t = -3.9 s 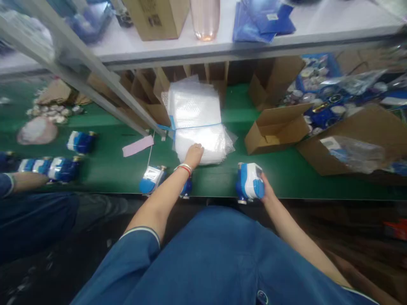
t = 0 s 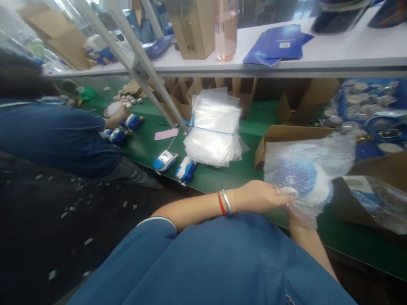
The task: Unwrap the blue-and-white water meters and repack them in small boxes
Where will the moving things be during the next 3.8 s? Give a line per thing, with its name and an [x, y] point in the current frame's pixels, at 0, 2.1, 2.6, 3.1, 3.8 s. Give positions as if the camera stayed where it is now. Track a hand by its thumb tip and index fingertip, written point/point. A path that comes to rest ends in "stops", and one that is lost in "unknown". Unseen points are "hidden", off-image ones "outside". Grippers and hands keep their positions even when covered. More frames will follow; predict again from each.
blue-and-white water meter: [186, 170] [186, 170] [183, 167] [197, 175] [230, 186]
bubble wrap bag: [305, 174] hidden [318, 153] stops
small cardboard box: [286, 140] [308, 146] [312, 148] stops
left hand: [288, 210]/[295, 209] [284, 143]/[283, 138] [183, 165]/[181, 162] [196, 172]/[194, 169] [225, 176]/[229, 179]

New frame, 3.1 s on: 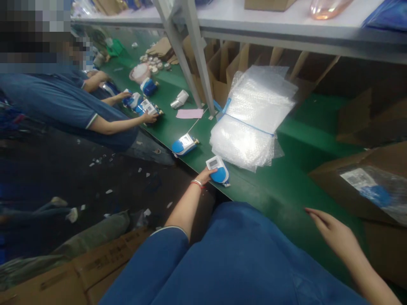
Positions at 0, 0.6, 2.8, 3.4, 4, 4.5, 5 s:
blue-and-white water meter: [218, 170] [252, 192] [260, 193] [266, 184] [294, 187] [308, 199] [319, 214]
bubble wrap bag: hidden hidden hidden hidden [255, 126] [276, 137] [322, 174]
left hand: [219, 169]/[217, 164] [252, 183]/[253, 185] unknown
right hand: [302, 216]/[294, 209] [260, 200]/[257, 195] [263, 215]/[267, 198] [269, 201]/[293, 189] [312, 207]/[321, 191] [322, 214]/[334, 201] unknown

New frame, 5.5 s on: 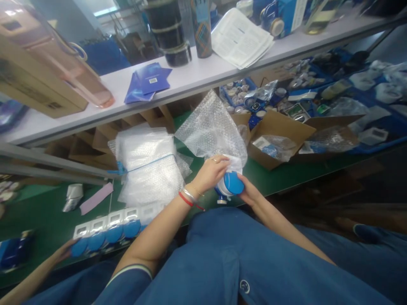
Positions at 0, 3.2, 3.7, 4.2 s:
blue-and-white water meter: [230, 182] hidden [240, 174] [240, 174]
bubble wrap bag: [213, 134] hidden hidden [254, 172]
bubble wrap bag: [151, 213] [151, 213] [151, 213] [195, 188]

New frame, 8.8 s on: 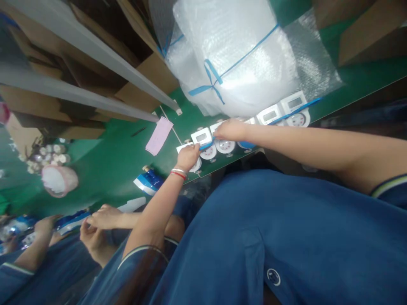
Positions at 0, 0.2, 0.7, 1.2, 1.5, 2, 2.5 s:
blue-and-white water meter: [296, 110] [296, 110] [293, 113] [297, 109] [302, 102] [308, 91] [313, 95]
blue-and-white water meter: [272, 117] [272, 117] [272, 117] [279, 119] [276, 117] [290, 122] [287, 125]
blue-and-white water meter: [248, 136] [248, 136] [256, 129] [278, 116] stops
left hand: [202, 151]/[198, 148] [205, 155]/[205, 146] [250, 140]/[248, 127] [296, 125]/[289, 123] [299, 119]/[280, 110] [297, 128]/[276, 119] [290, 133]/[278, 126]
right hand: [218, 139]/[221, 136] [227, 149]/[222, 142] [307, 106]/[305, 106] [309, 106]/[314, 94] [319, 111]/[326, 86] [330, 91]/[337, 70] [289, 107]/[282, 111]

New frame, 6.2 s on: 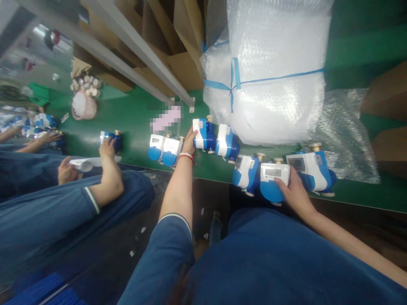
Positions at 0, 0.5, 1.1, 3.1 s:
blue-and-white water meter: [170, 151] [175, 149] [202, 171] [202, 191]
left hand: [199, 130]/[193, 124] [187, 154]/[176, 141] [197, 169]/[191, 161] unknown
right hand: [278, 179]/[286, 166] [278, 179]/[291, 166] [278, 180]/[292, 167] [333, 143]/[339, 159]

